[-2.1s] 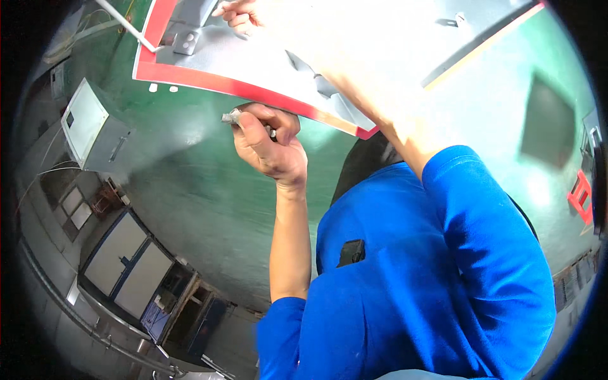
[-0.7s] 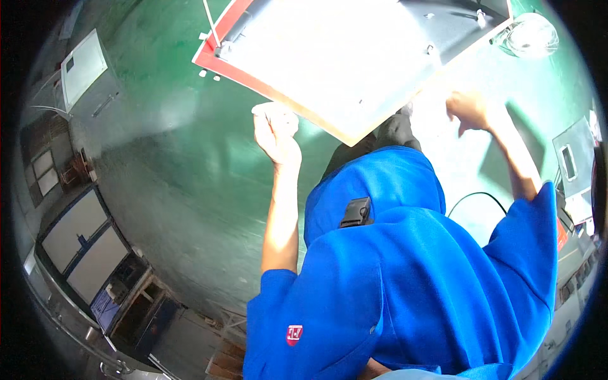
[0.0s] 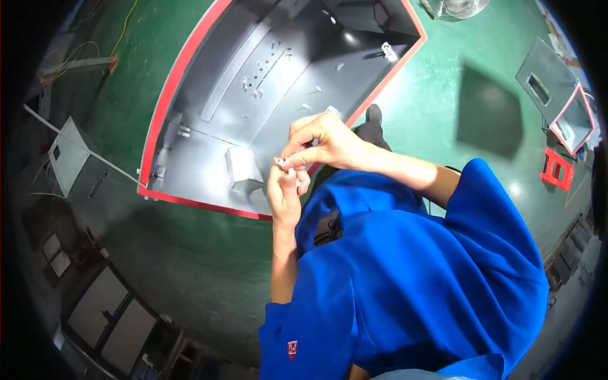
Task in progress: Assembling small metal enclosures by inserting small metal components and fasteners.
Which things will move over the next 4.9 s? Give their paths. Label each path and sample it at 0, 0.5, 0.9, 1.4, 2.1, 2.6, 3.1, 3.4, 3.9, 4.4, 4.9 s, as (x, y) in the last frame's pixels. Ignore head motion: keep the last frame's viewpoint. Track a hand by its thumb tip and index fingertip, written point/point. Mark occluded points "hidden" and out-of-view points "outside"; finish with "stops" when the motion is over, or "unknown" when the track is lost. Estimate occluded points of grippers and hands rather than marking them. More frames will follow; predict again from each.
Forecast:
handful of small whitish fasteners: (283, 165) (312, 113) (315, 119) (347, 125) (351, 134) (354, 119) (355, 110) (355, 107) (353, 98) (322, 101) hidden
small whitish fastener: (278, 161) (309, 39) hidden hidden hidden hidden hidden hidden hidden hidden hidden
left hand: (284, 169)/(298, 161) (311, 113)/(322, 128) (316, 119)/(320, 134) (351, 130)/(338, 132) (351, 139)/(342, 141) (354, 123)/(346, 127) (357, 115)/(348, 118) (356, 111)/(348, 115) (352, 100)/(345, 110) (319, 98)/(336, 112) (351, 116)/(348, 123)
right hand: (288, 166)/(284, 158) (309, 32)/(302, 39) outside outside outside outside outside outside outside (331, 105)/(328, 106) (395, 132)/(398, 132)

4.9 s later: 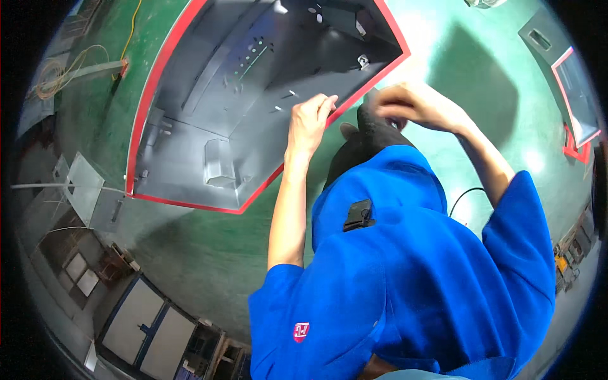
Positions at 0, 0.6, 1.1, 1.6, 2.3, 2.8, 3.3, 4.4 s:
left hand: (333, 97)/(332, 105) (344, 116)/(335, 118) (350, 118)/(337, 121) (351, 117)/(335, 123) (321, 94)/(309, 102) (320, 97)/(308, 105) (318, 98)/(310, 106) (535, 107)/(531, 121)
right hand: (380, 107)/(385, 108) outside (326, 7)/(319, 6) (342, 37)/(332, 34) outside outside (258, 3)/(246, 10) (534, 127)/(535, 123)

